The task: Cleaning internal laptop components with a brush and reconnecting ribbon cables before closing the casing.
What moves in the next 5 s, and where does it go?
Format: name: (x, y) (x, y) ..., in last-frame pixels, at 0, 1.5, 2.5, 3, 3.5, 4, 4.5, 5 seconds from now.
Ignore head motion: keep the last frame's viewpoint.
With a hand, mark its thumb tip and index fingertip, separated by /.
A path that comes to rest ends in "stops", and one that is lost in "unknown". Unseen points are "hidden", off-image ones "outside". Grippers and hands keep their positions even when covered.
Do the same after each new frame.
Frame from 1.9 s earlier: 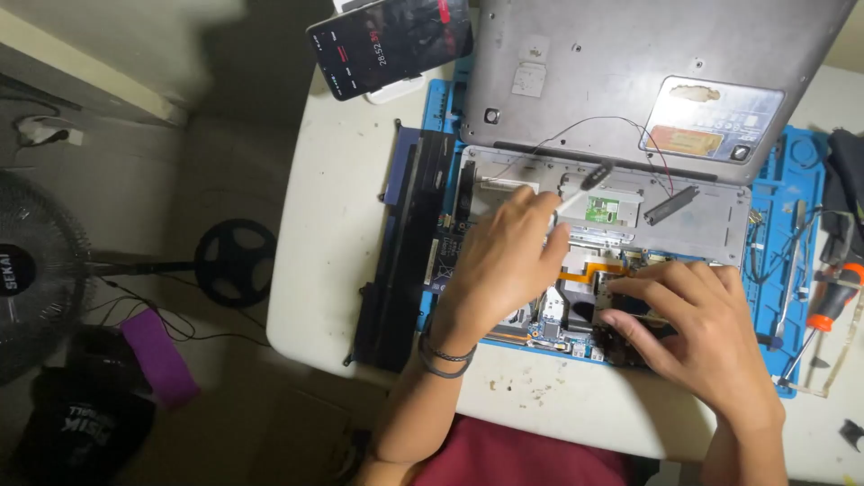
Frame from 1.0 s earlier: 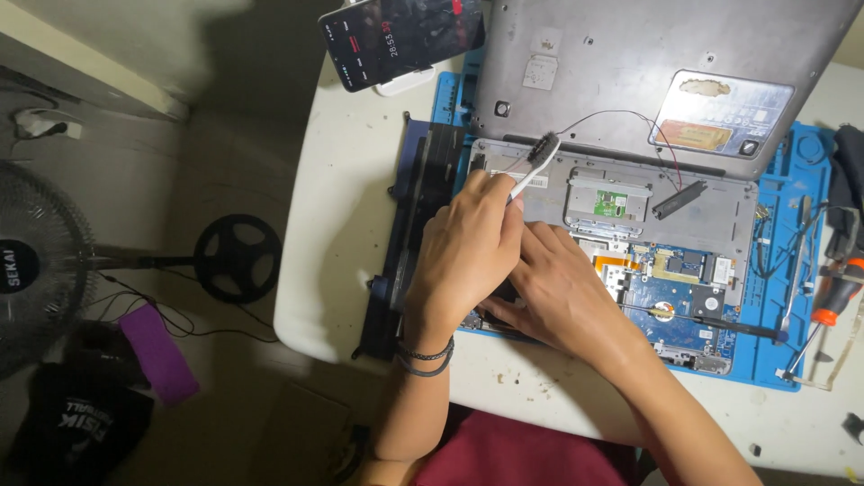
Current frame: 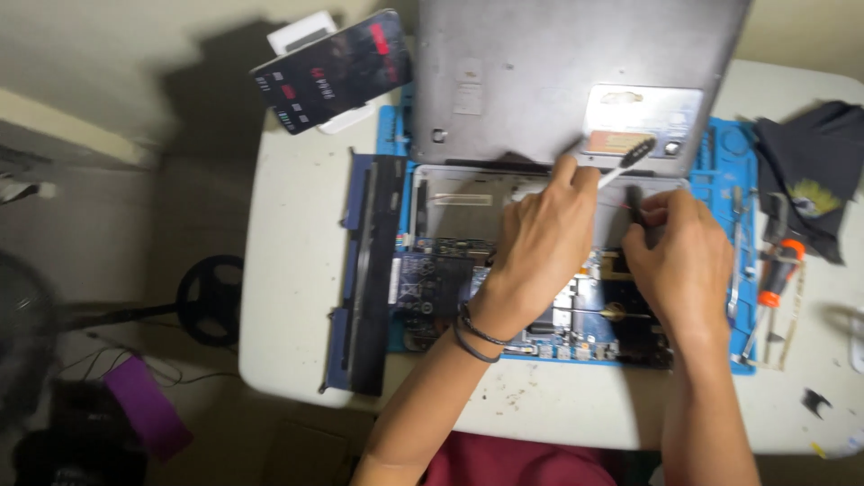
white toothbrush with dark bristles: (605, 178) (599, 204) (582, 198) (583, 200) (591, 206) (566, 185) (494, 185) (542, 208)
small black speaker with wire: (636, 207) (681, 211) stops
left hand: (579, 197)/(584, 192) (586, 214)/(578, 214) (544, 211)/(553, 220) (547, 210)/(552, 221) (546, 215)/(565, 214) (538, 201)/(545, 205) (480, 204)/(486, 193) (521, 229)/(521, 228)
right hand: (641, 231)/(650, 210) (679, 230)/(688, 224) (682, 230)/(689, 210) (719, 244)/(696, 216) (698, 246)/(686, 230) (630, 233)/(618, 218) (530, 251)/(490, 226) (590, 222)/(557, 222)

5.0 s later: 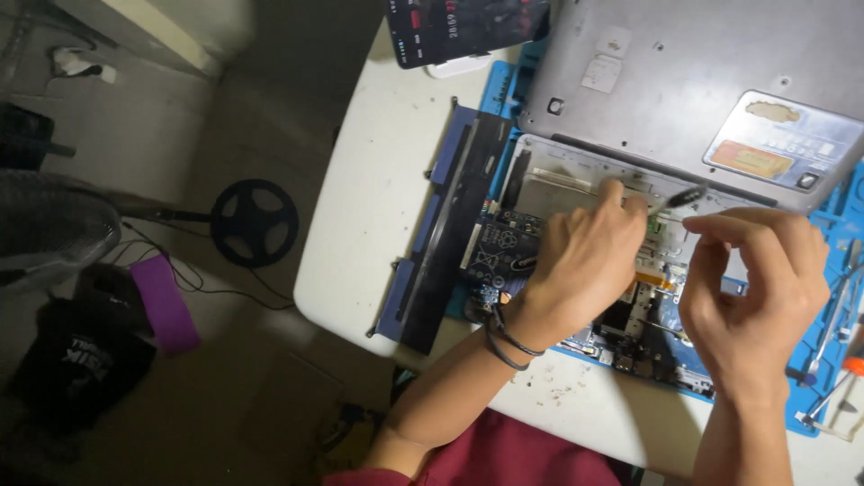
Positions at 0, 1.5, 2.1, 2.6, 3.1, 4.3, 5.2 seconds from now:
white toothbrush with dark bristles: (655, 211) (730, 266) (704, 299) (692, 317) (675, 343) (653, 222) (613, 219)
black and blue laptop battery: (448, 232) (506, 174) (549, 172) (556, 172) (577, 174) (707, 233) (649, 246)
thin precision screwdriver with blue cap: (795, 342) (795, 342) (795, 342) (795, 342) (795, 342) (795, 342) (762, 338)
left hand: (624, 228)/(623, 226) (669, 289)/(684, 286) (654, 327)/(659, 329) (632, 342)/(633, 351) (655, 336)/(636, 344) (623, 259)/(666, 193) (574, 248)/(636, 203)
right hand: (723, 238)/(691, 229) (512, 270)/(568, 189) (543, 258)/(611, 196) (569, 253)/(617, 175) (610, 269)/(634, 177) (636, 295)/(719, 280) (753, 353)/(751, 348)

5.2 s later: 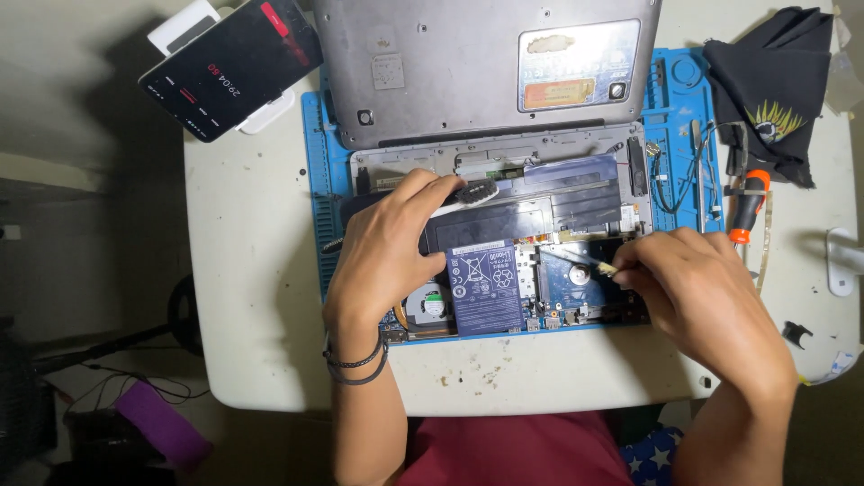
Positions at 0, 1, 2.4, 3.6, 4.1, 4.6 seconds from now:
white toothbrush with dark bristles: (445, 209) (469, 174) (456, 190) (459, 200) (463, 203) (477, 200)
black and blue laptop battery: (493, 219) (505, 191) (501, 192) stops
thin precision screwdriver with blue cap: (607, 269) (608, 182) (603, 185) (565, 202) stops
left hand: (425, 250)/(457, 186) (445, 214)/(484, 161) (450, 211)/(478, 161) (454, 212)/(472, 180) (450, 208)/(484, 174) (452, 213)/(484, 176)
right hand: (627, 276)/(625, 272) (602, 207)/(610, 178) (594, 198)/(601, 181) (550, 208)/(561, 199) stops

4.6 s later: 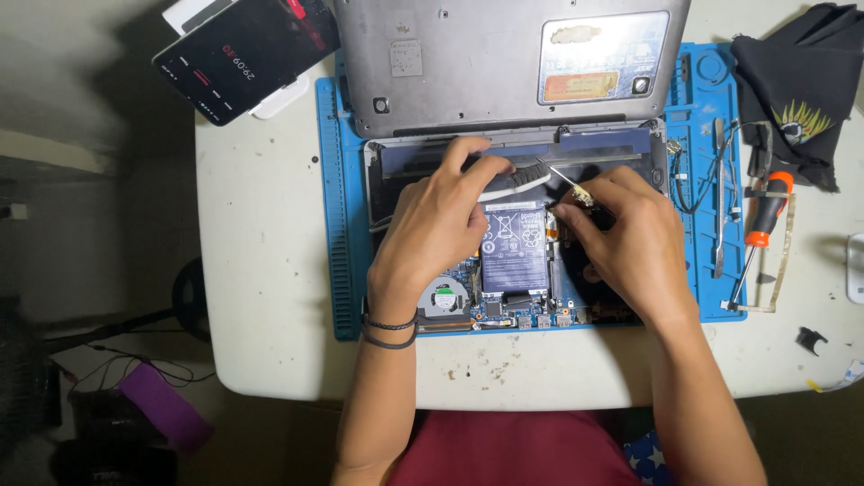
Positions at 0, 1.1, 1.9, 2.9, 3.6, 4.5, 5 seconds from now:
white toothbrush with dark bristles: (491, 194) (547, 213) (548, 209) (430, 186) (423, 186) stops
black and blue laptop battery: (521, 186) (521, 186) (521, 186) (500, 185) (500, 183) (493, 185) (491, 189)
thin precision screwdriver with blue cap: (582, 196) (555, 192) (550, 193) (592, 208) (541, 188) (481, 158) (481, 151)
left hand: (466, 207)/(501, 170) (537, 222)/(537, 212) (539, 227)/(550, 216) (440, 201)/(423, 179) (432, 197)/(411, 171) (431, 199)/(429, 159) (426, 197)/(437, 164)
right hand: (563, 206)/(574, 201) (570, 220)/(581, 214) (566, 218)/(578, 218) (606, 232)/(603, 205) (544, 205)/(532, 165) (460, 206)/(477, 140) (468, 187)/(484, 149)

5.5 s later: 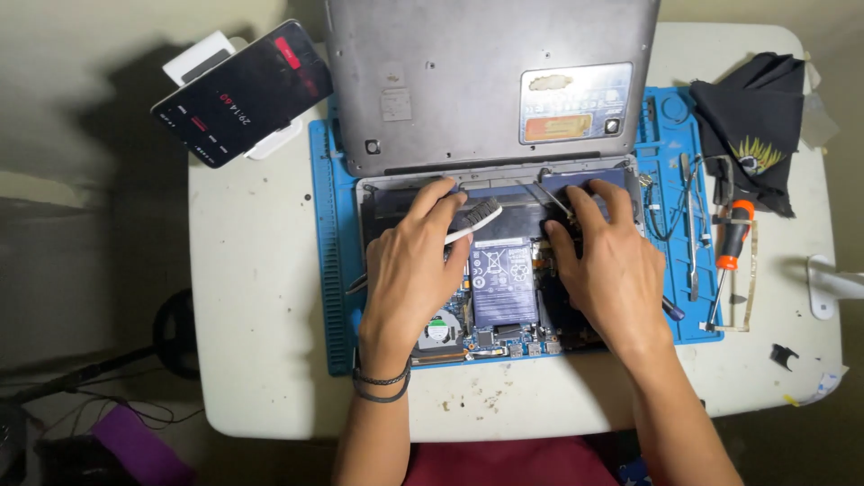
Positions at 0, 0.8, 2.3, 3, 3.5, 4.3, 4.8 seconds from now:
white toothbrush with dark bristles: (455, 235) (428, 222) (510, 235) (455, 213) (494, 225) (462, 229) (455, 222)
bundle of thin cables with connectors: (675, 200) (675, 200) (675, 200) (678, 212) (661, 222) (572, 222) (568, 225)
left hand: (461, 237)/(464, 202) (466, 220)/(465, 198) (524, 257)/(502, 234) (455, 225)/(450, 217) (507, 236)/(496, 233) (485, 219)/(450, 245) (474, 215)/(463, 231)
right hand: (553, 228)/(570, 197) (551, 269)/(548, 253) (675, 277)/(673, 252) (671, 236)/(679, 220) (689, 234)/(671, 219) (626, 253)/(639, 242) (607, 259)/(620, 257)

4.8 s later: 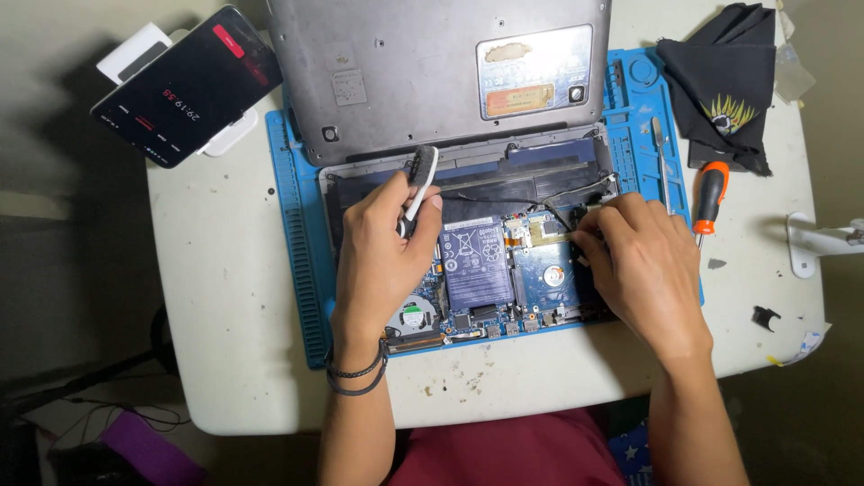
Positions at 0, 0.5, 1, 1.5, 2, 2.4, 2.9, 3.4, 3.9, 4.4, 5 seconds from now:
white toothbrush with dark bristles: (413, 207) (375, 201) (334, 198) (349, 222) (342, 223) (384, 222) (358, 212) (329, 200) (335, 202) (346, 204) (325, 203)
bundle of thin cables with connectors: (533, 201) (519, 185) (466, 170) (466, 165) (456, 165) (457, 165) (472, 161) (443, 194) (454, 174) (458, 142) (450, 132)
left hand: (431, 198)/(422, 214) (402, 191)/(408, 194) (362, 189)/(363, 202) (367, 232)/(373, 226) (376, 246)/(365, 216) (405, 245)/(394, 230) (377, 200)/(385, 205) (350, 191)/(360, 189) (365, 189)/(376, 194) (384, 195)/(396, 194) (361, 199)/(374, 195)
right hand: (579, 233)/(593, 230) (596, 197)/(582, 196) (568, 200)/(552, 178) (539, 234)/(544, 201) (522, 214)/(520, 204) (536, 192)/(536, 192) (558, 190)/(561, 186) (531, 225)/(522, 207) (536, 216)/(526, 199) (519, 220)/(517, 178) (522, 212)/(500, 203)

